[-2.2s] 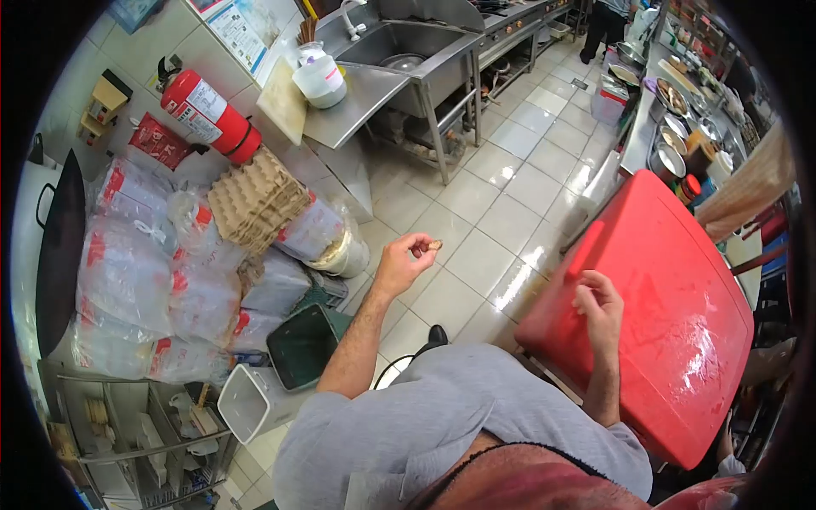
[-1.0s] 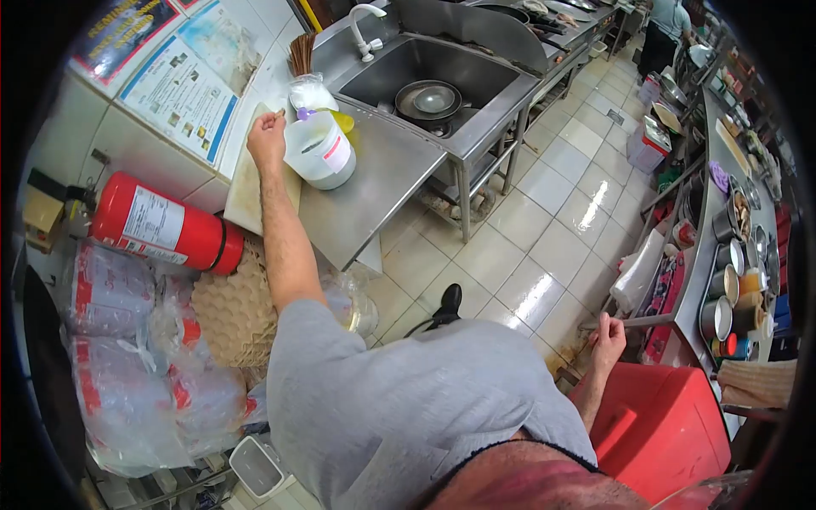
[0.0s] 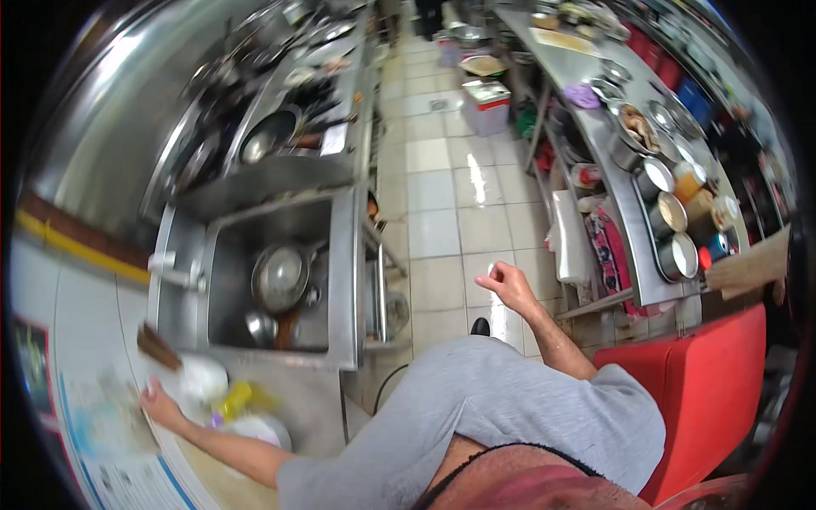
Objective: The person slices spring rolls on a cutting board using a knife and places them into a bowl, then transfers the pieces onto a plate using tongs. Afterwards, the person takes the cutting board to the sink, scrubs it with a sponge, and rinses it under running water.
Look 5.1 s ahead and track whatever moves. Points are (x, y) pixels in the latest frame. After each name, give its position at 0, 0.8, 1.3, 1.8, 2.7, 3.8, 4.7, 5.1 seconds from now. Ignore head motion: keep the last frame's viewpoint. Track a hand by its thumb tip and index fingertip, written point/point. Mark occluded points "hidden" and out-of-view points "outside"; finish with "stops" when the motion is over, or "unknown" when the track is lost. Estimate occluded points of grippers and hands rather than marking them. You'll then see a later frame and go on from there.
left hand: (153, 375)/(145, 388) (403, 65)/(394, 51) (461, 61)/(462, 53) (485, 36)/(485, 32) (513, 21)/(516, 20) (539, 42)/(543, 46) (553, 97)/(562, 103) (593, 157)/(599, 162)
right hand: (478, 279)/(496, 283) (517, 144)/(521, 149) (548, 100)/(557, 100) (534, 53)/(538, 53) (552, 30)/(557, 32) (550, 49)/(557, 55) (547, 125)/(554, 136) (564, 185)/(570, 200)

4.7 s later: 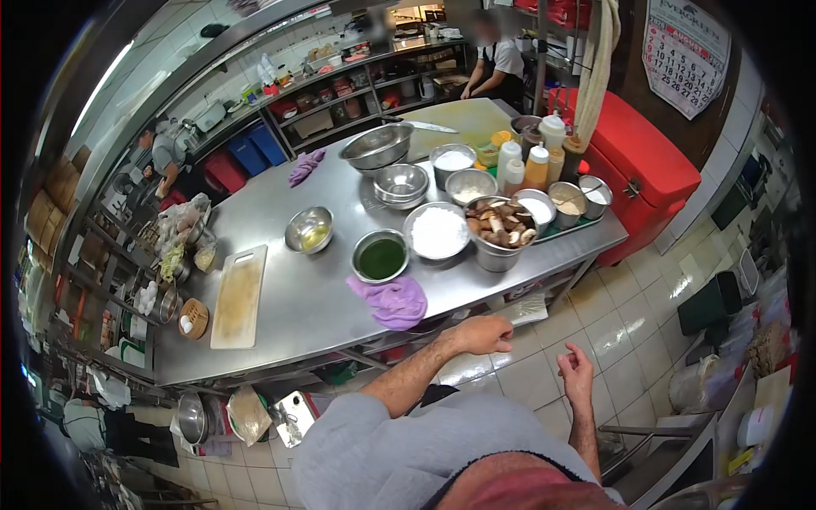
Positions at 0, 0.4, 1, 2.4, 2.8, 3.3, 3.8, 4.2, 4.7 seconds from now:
left hand: (509, 350)/(506, 337) (602, 295)/(596, 287) (676, 197)/(674, 188) (627, 116)/(619, 116) (630, 113)/(625, 117) (585, 90)/(581, 97) (558, 83)/(557, 91) (556, 86)/(560, 93) (556, 89)/(564, 95)
right hand: (559, 356)/(565, 345) (630, 326)/(633, 318) (691, 308)/(690, 319) (711, 191)/(709, 193) (689, 137)/(686, 142) (661, 57)/(656, 53) (603, 6)/(603, 1) (510, 52)/(502, 52) (485, 96)/(481, 98)

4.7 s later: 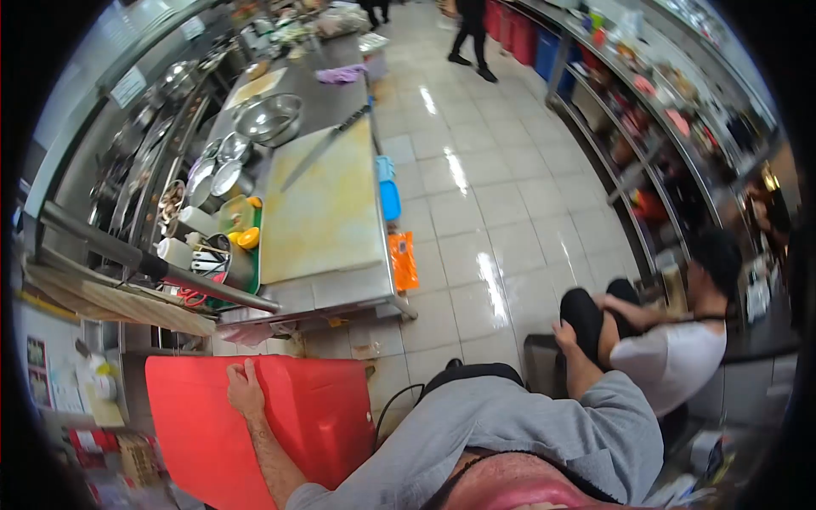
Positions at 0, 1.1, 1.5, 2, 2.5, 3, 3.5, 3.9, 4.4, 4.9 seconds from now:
left hand: (246, 359)/(240, 369) (247, 335)/(246, 349) (209, 214)/(200, 221) (305, 69)/(294, 69) (334, 71)/(322, 68) (385, 94)/(375, 98) (461, 118)/(465, 127) (502, 120)/(507, 127) (488, 119)/(492, 126) (484, 119)/(488, 123)
right hand: (548, 323)/(557, 318) (503, 197)/(504, 197) (472, 153)/(473, 153) (492, 137)/(493, 138) (454, 126)/(452, 127) (226, 31)/(208, 27) (181, 74)/(163, 73) (357, 58)/(347, 63) (415, 97)/(410, 105) (382, 110)/(374, 116)

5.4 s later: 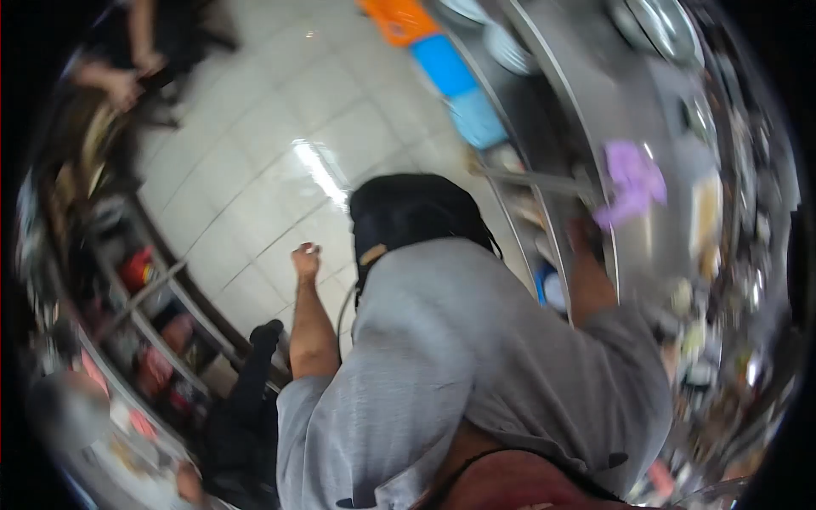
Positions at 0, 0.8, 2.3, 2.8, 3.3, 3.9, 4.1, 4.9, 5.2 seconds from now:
white square plate: hidden hidden (269, 99) (66, 217) (67, 353) (90, 386) stops
left hand: (317, 247)/(311, 244) (291, 258)/(279, 253) (225, 328)/(228, 329) (151, 341)/(155, 341) (111, 400)/(114, 400) (114, 423)/(114, 417) (119, 420)/(118, 414) (117, 420)/(119, 414) (112, 423)/(114, 417)
right hand: (550, 224)/(555, 223) (523, 170)/(527, 167) (286, 111)/(289, 100) (75, 208)/(71, 207) (69, 341)/(66, 342) (89, 370)/(89, 374) (93, 369)/(95, 375) (89, 368)/(92, 368) (84, 368)/(87, 370)

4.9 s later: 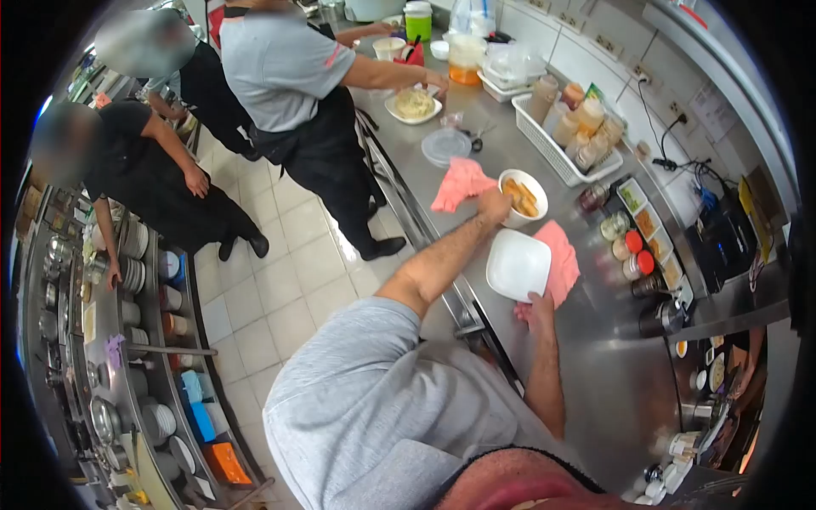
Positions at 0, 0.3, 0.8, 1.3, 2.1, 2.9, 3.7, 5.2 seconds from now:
white round tub of spring rolls: (520, 199) (493, 206) (253, 315) (160, 410) (163, 499) (145, 499) stops
white square plate: (519, 265) (517, 272) (339, 299) (202, 355) (139, 444) (142, 470) (148, 483) (144, 480)
left hand: (509, 197)/(503, 205) (470, 209)/(467, 218) (238, 334)/(242, 337) (162, 424)/(166, 422) outside/(174, 509) (150, 505)/(153, 504) outside (114, 501)/(113, 500)
right hand: (528, 293)/(531, 289) (530, 300)/(532, 293) (376, 303)/(374, 296) (219, 347)/(219, 340) (134, 430)/(135, 430) (140, 461)/(141, 460) (144, 475)/(147, 472) (117, 482)/(109, 471)

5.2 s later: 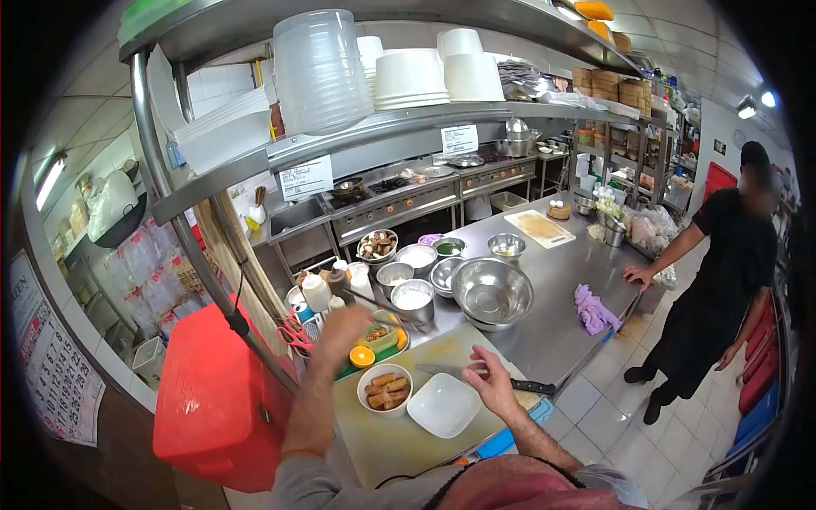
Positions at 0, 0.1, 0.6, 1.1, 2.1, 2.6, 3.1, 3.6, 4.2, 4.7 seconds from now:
metal tongs: (379, 307) (425, 355) (454, 351) (509, 382) (391, 383) (403, 370) (453, 389) (446, 368) (444, 358) (389, 371)
fried spring roll: hidden hidden hidden hidden hidden (380, 379) (430, 401) (436, 395) stops
left hand: (370, 324)/(369, 320) (408, 360)/(404, 356) (466, 289)/(465, 234) (291, 281)/(248, 302) (256, 277)/(251, 265) (253, 276)/(249, 269) (255, 276)/(249, 267) (254, 279)/(250, 269) stops
right hand: (464, 373)/(476, 347) (454, 380)/(468, 346) (459, 384)/(467, 359) (511, 407)/(515, 400) (413, 383)/(414, 378) (438, 362)/(427, 354) (482, 383)/(464, 377) (460, 390)/(467, 376) (453, 379)/(460, 360) (411, 363)/(412, 361)

